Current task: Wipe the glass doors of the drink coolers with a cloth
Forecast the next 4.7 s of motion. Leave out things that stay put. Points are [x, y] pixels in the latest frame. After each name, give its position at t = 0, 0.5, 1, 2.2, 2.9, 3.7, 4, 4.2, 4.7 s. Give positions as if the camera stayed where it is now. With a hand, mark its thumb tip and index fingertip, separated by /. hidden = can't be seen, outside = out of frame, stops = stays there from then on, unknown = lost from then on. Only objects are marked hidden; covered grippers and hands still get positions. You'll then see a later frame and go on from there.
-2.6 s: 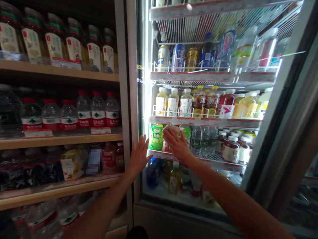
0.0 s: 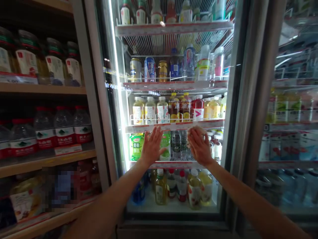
small pale cloth: [197, 133] [214, 132] [212, 116] [160, 107] [121, 111] [145, 83] [183, 80] [213, 81] [200, 71]
left hand: [166, 148]/[163, 131] [168, 145]/[166, 128] [165, 135]/[160, 120] [139, 128]/[132, 114] [115, 129]/[105, 116] [120, 120]/[114, 106] [136, 116]/[130, 102] [143, 111]/[137, 97] [140, 107]/[134, 94]
right hand: [191, 144]/[188, 133] [204, 141]/[205, 129] [204, 127]/[206, 115] [161, 119]/[154, 108] [125, 122]/[114, 115] [141, 98]/[135, 84] [176, 92]/[176, 78] [201, 91]/[206, 78] [190, 81]/[194, 68]

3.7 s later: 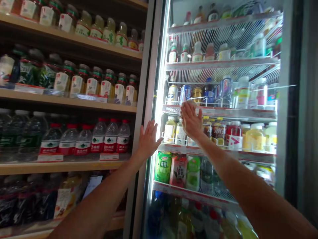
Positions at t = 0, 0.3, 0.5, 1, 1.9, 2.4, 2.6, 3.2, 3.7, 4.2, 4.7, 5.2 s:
small pale cloth: [189, 107] [228, 108] [265, 112] [248, 101] [165, 105] [233, 89] [266, 93] [242, 89] [175, 89] [199, 87] [288, 93] [243, 102]
left hand: [161, 137]/[157, 124] [175, 135]/[172, 122] [182, 132]/[179, 118] [180, 128]/[176, 115] [161, 126]/[156, 114] [179, 120]/[171, 109] [183, 119]/[178, 107] [190, 118]/[189, 106] [164, 108]/[160, 98] [184, 107]/[180, 95] [204, 109]/[199, 98] [189, 112]/[184, 101]
right hand: [182, 119]/[179, 108] [219, 118]/[220, 105] [248, 119]/[254, 107] [235, 109]/[239, 97] [165, 117]/[159, 110] [225, 99]/[226, 87] [250, 101]/[257, 88] [228, 98]/[232, 86] [172, 102]/[168, 93] [192, 98]/[189, 88] [267, 99]/[275, 87] unknown

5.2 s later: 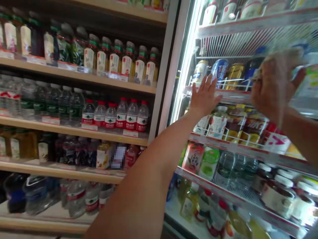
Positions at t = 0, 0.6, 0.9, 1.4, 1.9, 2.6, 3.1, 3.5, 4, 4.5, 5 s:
small pale cloth: outside [237, 95] [317, 98] outside [212, 117] outside [212, 128] [180, 133] [274, 154] outside [201, 144]
left hand: [220, 96]/[216, 80] [214, 111]/[210, 97] [235, 120]/[233, 103] [230, 126]/[230, 108] [198, 125]/[192, 110] [226, 140]/[224, 123] [190, 137]/[188, 123] [174, 136]/[173, 124] [217, 152]/[222, 137] [230, 165]/[235, 149] [182, 148]/[181, 135]

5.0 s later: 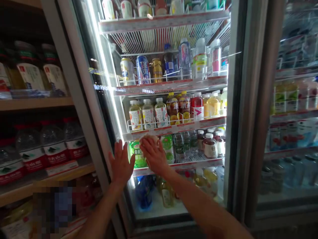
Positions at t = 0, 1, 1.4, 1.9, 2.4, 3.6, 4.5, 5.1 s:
small pale cloth: [149, 141] [236, 131] [194, 112] [141, 124] [211, 98] [135, 95] [191, 53] [127, 69]
left hand: [134, 153]/[126, 141] [173, 148]/[172, 135] [153, 138]/[148, 126] [131, 139]/[121, 128] [153, 121]/[146, 108] [116, 115]/[105, 103] [135, 89]/[128, 76] [117, 87]/[108, 76]
right hand: [146, 154]/[141, 146] [222, 138]/[228, 128] [185, 124]/[187, 110] [142, 137]/[133, 130] [201, 109]/[203, 95] [137, 113]/[127, 104] [182, 69]/[182, 53] [131, 86]/[121, 75]

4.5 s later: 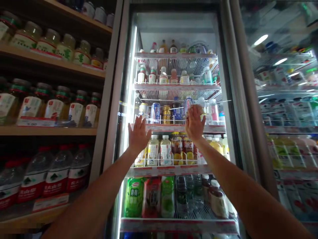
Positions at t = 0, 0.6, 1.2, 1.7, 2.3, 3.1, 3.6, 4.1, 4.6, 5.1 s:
small pale cloth: [196, 110] [147, 115] [227, 108] [162, 99] [152, 110] [174, 116] [143, 142] [223, 139] [155, 148] [160, 148]
left hand: [150, 129]/[146, 119] [136, 127]/[131, 117] [153, 120]/[146, 111] [138, 119]/[134, 109] [141, 121]/[137, 112] [147, 135]/[146, 122] [132, 145]/[129, 133] [153, 151]/[147, 138] [145, 169]/[144, 154] [168, 158]/[160, 146]
right hand: [188, 119]/[189, 109] [147, 127]/[141, 118] [218, 112]/[222, 104] [155, 107]/[153, 98] [148, 122]/[143, 113] [166, 127]/[166, 116] [142, 158]/[135, 147] [211, 145]/[215, 133] [149, 162]/[145, 149] [174, 163]/[170, 149]

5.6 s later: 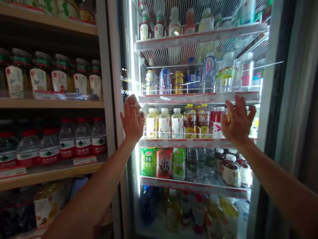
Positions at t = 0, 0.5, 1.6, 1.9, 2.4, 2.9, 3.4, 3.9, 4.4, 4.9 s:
small pale cloth: [134, 105] [216, 122] [179, 132] [147, 134] [186, 149] [170, 153] [174, 158] [181, 167] [165, 155] [186, 151]
left hand: [143, 115]/[136, 102] [211, 138]/[214, 124] [184, 145]/[181, 131] [157, 141]/[149, 131] [184, 161]/[185, 149] [172, 164]/[170, 152] [174, 170]/[175, 158] [181, 179]/[183, 168] [168, 166]/[167, 155] [186, 162]/[187, 149]
right hand: [221, 115]/[224, 101] [226, 115]/[229, 100] [226, 136]/[231, 120] [220, 144]/[224, 129] [216, 149]/[217, 134] [208, 152]/[208, 135] [207, 155]/[205, 139] [210, 156]/[211, 141] [215, 165]/[216, 151] [219, 164]/[222, 151]

